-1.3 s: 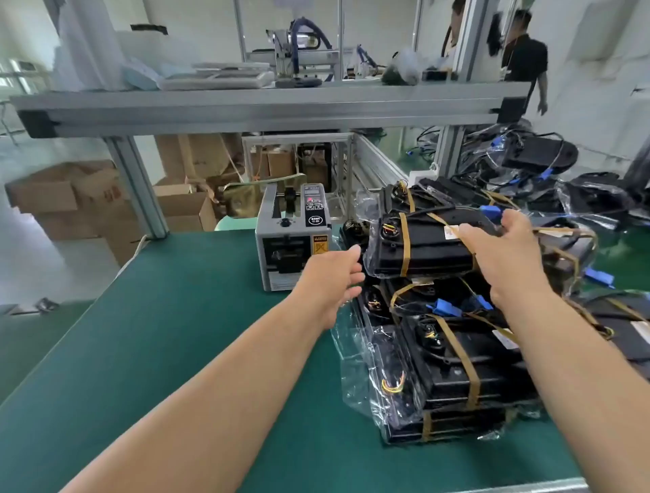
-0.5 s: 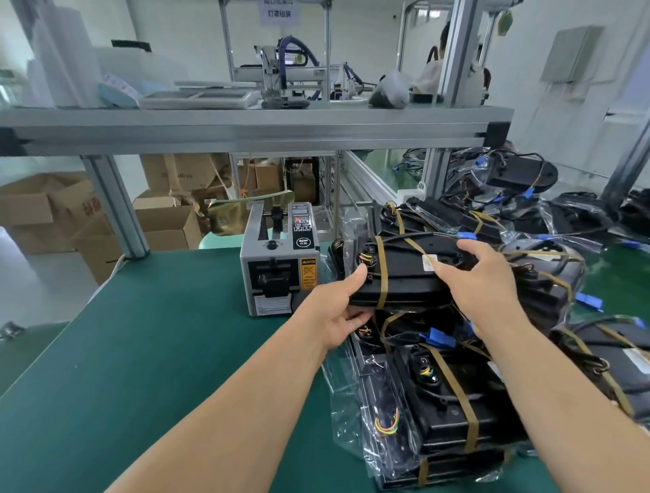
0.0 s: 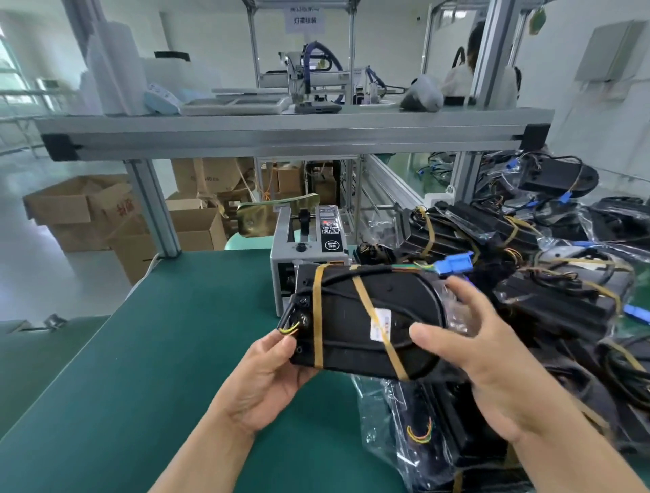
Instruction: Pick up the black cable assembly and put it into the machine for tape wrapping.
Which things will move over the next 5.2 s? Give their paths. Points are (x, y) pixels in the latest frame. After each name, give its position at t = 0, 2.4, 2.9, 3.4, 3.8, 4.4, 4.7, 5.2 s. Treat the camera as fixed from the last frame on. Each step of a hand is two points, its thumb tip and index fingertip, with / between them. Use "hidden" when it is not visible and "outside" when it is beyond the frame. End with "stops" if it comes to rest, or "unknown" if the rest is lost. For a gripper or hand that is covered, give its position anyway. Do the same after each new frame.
black cable assembly with tan bands: (368, 321) (358, 385) (340, 379) (332, 391) (337, 390) (333, 383) stops
left hand: (307, 341)/(322, 328) (296, 281)/(293, 280) (314, 314)/(310, 325) (311, 322)/(299, 326) (316, 332)/(312, 346) (318, 334)/(309, 346) (316, 338)/(310, 351) (314, 337)/(308, 349)
right hand: (414, 349)/(434, 268) (339, 455)/(367, 399) (344, 422)/(342, 369) (315, 355)/(325, 314) (370, 312)/(363, 324) (315, 398)/(332, 347) (314, 394)/(335, 343) (314, 399)/(330, 352)

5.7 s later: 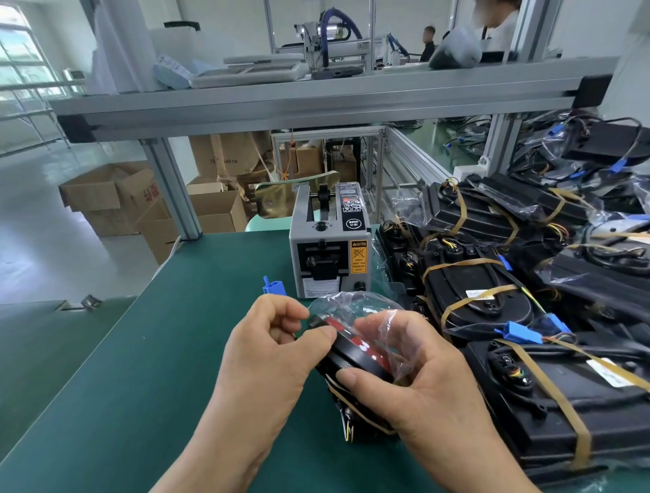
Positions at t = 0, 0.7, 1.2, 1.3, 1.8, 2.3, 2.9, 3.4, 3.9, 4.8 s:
black cable assembly with tan bands: (357, 370) (384, 369) (362, 376) (357, 376) (382, 386) (371, 364) (374, 365) (380, 373) stops
left hand: (340, 323)/(313, 307) (369, 347)/(338, 313) (336, 385)/(334, 316) (337, 388)/(341, 317) (357, 390)/(381, 336) (323, 270)/(326, 274) (320, 254)/(319, 252) (392, 359)/(385, 374) (392, 362)/(390, 368) (382, 345)/(371, 350)
right hand: (335, 392)/(352, 338) (354, 374)/(364, 327) (409, 403)/(401, 341) (410, 408)/(408, 343) (407, 363)/(392, 368) (421, 353)/(400, 357) (417, 355)/(400, 354) stops

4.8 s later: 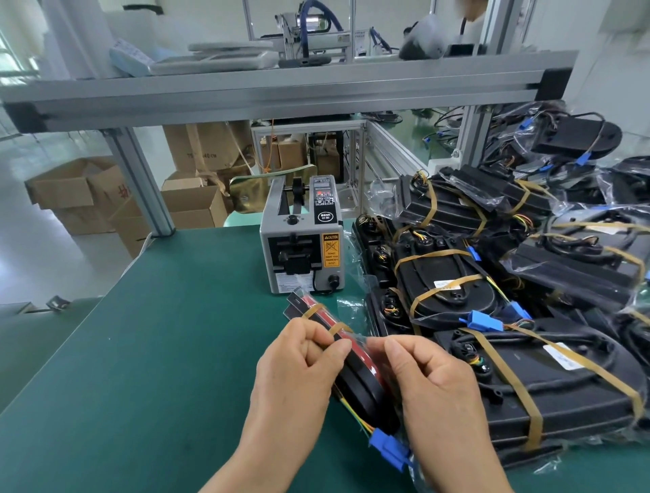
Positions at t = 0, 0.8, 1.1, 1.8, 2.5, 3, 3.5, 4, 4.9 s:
black cable assembly with tan bands: (347, 366) (358, 368) (359, 366) (336, 334) (349, 327) (339, 352) stops
left hand: (348, 338)/(336, 342) (351, 348)/(339, 344) (322, 376)/(322, 373) (294, 255)/(296, 262) (284, 246)/(276, 258) (316, 306)/(310, 321) (321, 302)/(311, 321) (322, 307)/(312, 325) (313, 297)/(301, 307)
right hand: (386, 343)/(365, 343) (302, 295)/(322, 295) (284, 319)/(319, 298) (320, 337)/(332, 303) (324, 370)/(352, 305) (324, 399)/(340, 333) (328, 405)/(342, 341) (326, 408)/(340, 341) (325, 398)/(344, 354)

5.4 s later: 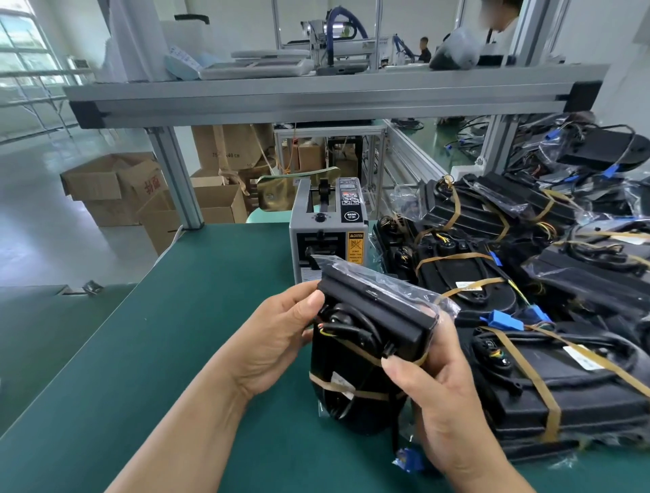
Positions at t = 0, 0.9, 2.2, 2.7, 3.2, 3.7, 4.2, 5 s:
black cable assembly with tan bands: (368, 344) (356, 330) (357, 328) (365, 336) (366, 335) (366, 335) (367, 337) (357, 336)
left hand: (337, 294)/(345, 285) (392, 349)/(385, 311) (318, 247)/(321, 252) (363, 278)/(360, 295) (384, 318)/(377, 330) (385, 321)/(370, 327) (389, 321)/(363, 317) (349, 311)/(362, 317)
right hand: (378, 363)/(390, 301) (373, 321)/(376, 289) (416, 307)/(387, 314) (412, 310)/(381, 317) (404, 312)/(378, 326) (403, 313)/(378, 324) (400, 314)/(377, 323) (348, 296)/(354, 272)

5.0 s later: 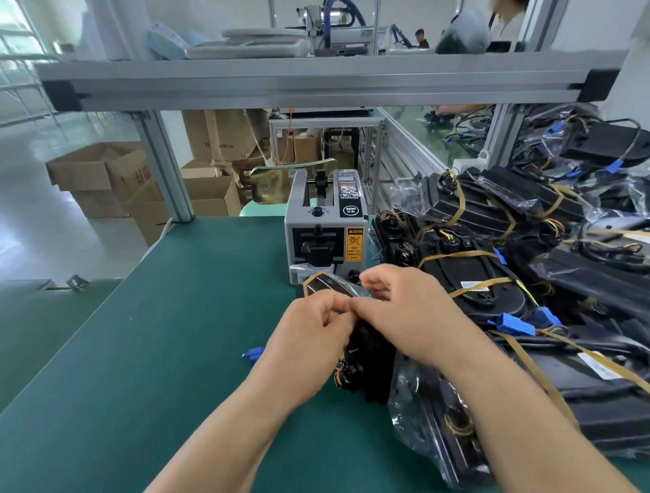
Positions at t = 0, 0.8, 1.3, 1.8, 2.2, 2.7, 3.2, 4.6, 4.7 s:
black cable assembly with tan bands: (357, 341) (363, 338) (364, 337) (365, 340) (363, 340) (362, 341) (362, 341) (229, 298) (211, 266)
left hand: (349, 314)/(364, 320) (319, 245)/(319, 248) (317, 240)/(312, 244) (348, 279)/(344, 289) (346, 281)/(340, 289) (348, 278)/(333, 278) (355, 278)/(330, 281) (178, 273)/(192, 288) (162, 254)/(169, 268)
right hand: (348, 297)/(354, 271) (370, 293)/(367, 315) (371, 286)/(369, 317) (368, 286)/(375, 323) (367, 285)/(377, 323) (367, 285)/(378, 326) (368, 285)/(378, 317) (313, 260)/(285, 281) (286, 263)/(267, 272)

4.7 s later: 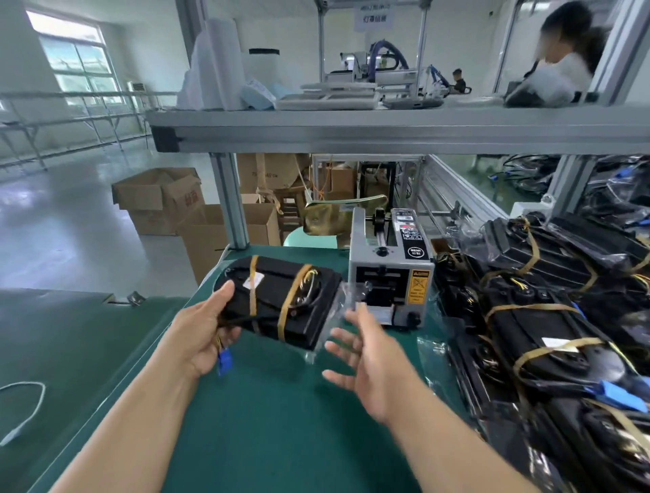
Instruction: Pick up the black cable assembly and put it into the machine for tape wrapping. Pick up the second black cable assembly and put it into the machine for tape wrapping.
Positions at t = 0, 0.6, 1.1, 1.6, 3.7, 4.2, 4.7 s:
black cable assembly with tan bands: (279, 300) (299, 250) (309, 260) stops
left hand: (235, 285)/(240, 298) (274, 242)/(275, 256) (287, 251)/(280, 270) (374, 296)/(384, 289) unknown
right hand: (356, 304)/(334, 311) (305, 273)/(333, 259) (311, 279)/(340, 262) (375, 287)/(369, 247) unknown

